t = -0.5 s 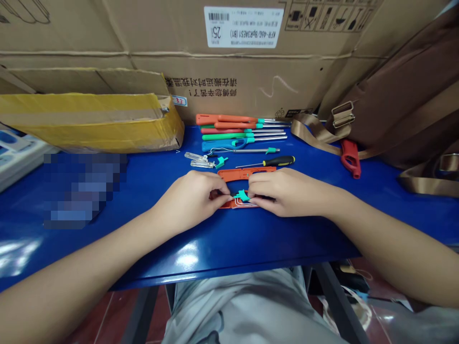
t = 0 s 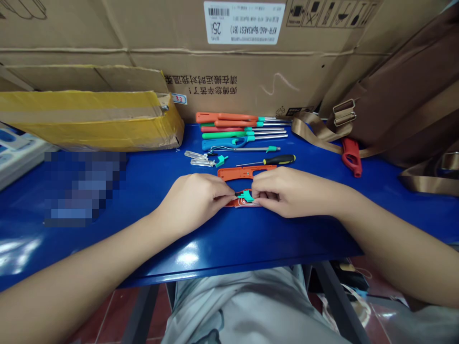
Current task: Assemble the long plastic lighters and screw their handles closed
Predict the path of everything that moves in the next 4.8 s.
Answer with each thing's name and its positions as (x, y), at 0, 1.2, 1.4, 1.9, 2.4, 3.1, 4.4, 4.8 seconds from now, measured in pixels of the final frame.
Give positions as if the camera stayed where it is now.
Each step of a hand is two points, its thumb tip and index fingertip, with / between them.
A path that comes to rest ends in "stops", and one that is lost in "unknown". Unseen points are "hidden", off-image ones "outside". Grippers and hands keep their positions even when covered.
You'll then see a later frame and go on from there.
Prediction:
left hand: (230, 196)/(234, 201) (235, 205)/(231, 202) (233, 204)/(232, 201) (234, 203)/(237, 198) (238, 202)/(249, 196) (237, 201)/(247, 203) (237, 202)/(249, 206) (239, 204)/(250, 207)
right hand: (262, 199)/(265, 208) (260, 199)/(264, 204) (260, 197)/(263, 203) (256, 201)/(253, 202) (264, 195)/(258, 197) (266, 197)/(263, 198) (263, 198)/(257, 201) (269, 199)/(261, 203)

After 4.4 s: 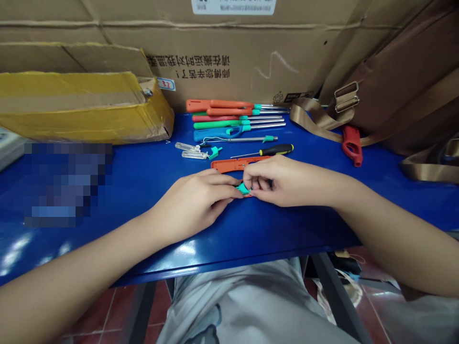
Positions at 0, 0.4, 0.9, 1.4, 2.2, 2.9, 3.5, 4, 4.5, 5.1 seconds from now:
clear plastic gas tank: (192, 155) (192, 155) (192, 155) (196, 158) (229, 179) (228, 183) stops
left hand: (232, 196)/(244, 199) (234, 198)/(245, 200) (232, 196)/(238, 194) (198, 162)/(201, 157) (233, 174)/(229, 193) (232, 172)/(223, 192) (232, 174)/(224, 193) (232, 175)/(225, 194) (232, 175)/(225, 194) (235, 177)/(223, 197)
right hand: (259, 191)/(252, 194) (265, 192)/(257, 196) (261, 187)/(244, 181) (264, 185)/(245, 174) (247, 186)/(246, 187) (240, 190)/(242, 197) (241, 192)/(243, 198) (240, 193)/(243, 199) stops

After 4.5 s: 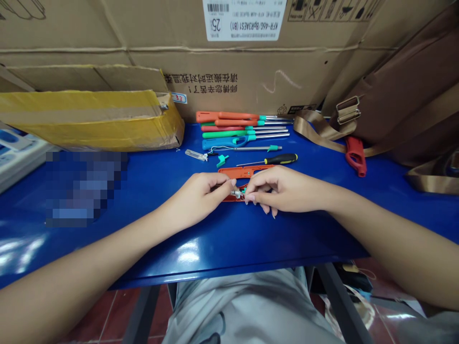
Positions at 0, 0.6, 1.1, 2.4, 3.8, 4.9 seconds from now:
right hand: (247, 200)/(251, 206) (248, 199)/(252, 206) (248, 200)/(251, 207) (244, 197)/(248, 204) (239, 193)/(243, 193) (239, 191)/(243, 191)

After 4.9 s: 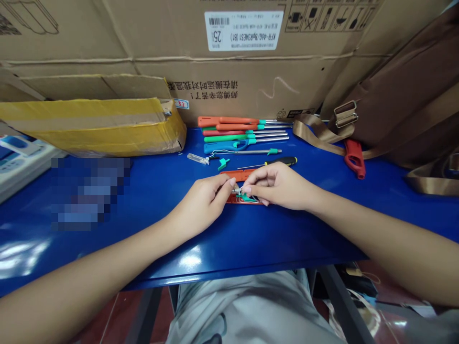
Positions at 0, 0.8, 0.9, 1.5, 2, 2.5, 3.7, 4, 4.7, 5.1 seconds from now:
orange lighter body with metal tube: (241, 201) (235, 194) (235, 194) (234, 190) (237, 191) (240, 192) (241, 192) stops
teal plastic trigger: (247, 198) (236, 191) (237, 191) (241, 187) (246, 187) (247, 188) (250, 188) (251, 188) (246, 190) (247, 190)
clear plastic gas tank: (235, 190) (221, 188) (221, 189) (220, 183) (221, 187) (224, 189) (228, 191) (229, 193) hidden hidden
left hand: (238, 181)/(236, 197) (227, 189)/(222, 193) (227, 188)/(223, 193) (227, 174)/(222, 179) (229, 192)/(231, 190) (232, 193)/(231, 193) (220, 195)/(222, 194) (224, 197)/(224, 195) (234, 200)/(247, 198) (235, 201)/(245, 199)
right hand: (240, 194)/(244, 194) (252, 200)/(245, 191) (254, 198)/(246, 192) (262, 196)/(258, 198) (268, 194)/(264, 197) (264, 192)/(263, 196) (260, 190)/(262, 195) (260, 190)/(261, 195) (256, 192)/(256, 196) (259, 192)/(255, 197)

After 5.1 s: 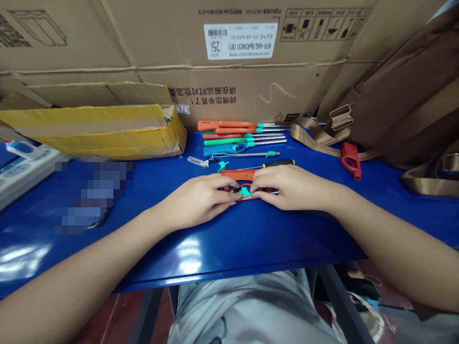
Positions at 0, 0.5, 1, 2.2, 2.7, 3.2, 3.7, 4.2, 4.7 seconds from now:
orange handle cover half: (243, 175) (243, 175) (243, 175) (246, 174) (242, 177) (238, 192) (237, 194) (237, 194) (238, 190)
left hand: (234, 203)/(244, 201) (234, 202)/(244, 199) (234, 202)/(244, 199) (233, 192)/(240, 178) (224, 182)/(236, 170) (226, 202)/(235, 193) (222, 203)/(227, 195) (222, 204)/(225, 196) (225, 195)/(224, 191)
right hand: (257, 194)/(254, 199) (258, 194)/(256, 199) (264, 194)/(260, 198) (263, 178)/(263, 179) (258, 170)/(261, 174) (254, 198)/(245, 187) (251, 200)/(242, 186) (249, 202)/(240, 187) (253, 197)/(246, 191)

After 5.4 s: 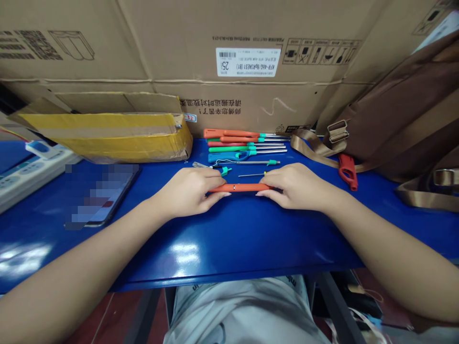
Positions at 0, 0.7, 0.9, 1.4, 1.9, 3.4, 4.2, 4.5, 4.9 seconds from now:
orange lighter body with metal tube: (240, 189) (238, 186) (239, 192) (238, 192) (239, 196) (228, 183) (232, 190) (231, 189) (236, 186)
orange handle cover half: (240, 186) (238, 184) (237, 189) (237, 190) (238, 193) (227, 181) (230, 188) (230, 187) (236, 185)
left hand: (227, 194)/(221, 192) (238, 182)/(240, 183) (241, 200)/(245, 190) (239, 199)/(244, 193) (234, 204)/(237, 199) (227, 192)/(223, 185) (233, 198)/(229, 195) (233, 197)/(228, 194) (232, 196)/(236, 186)
right hand: (259, 194)/(262, 192) (252, 197)/(242, 185) (252, 196)/(246, 194) (254, 198)/(257, 198) (252, 201)/(263, 202) (270, 187)/(280, 193) (259, 196)/(263, 198) (259, 194)/(262, 196) (260, 189)/(261, 191)

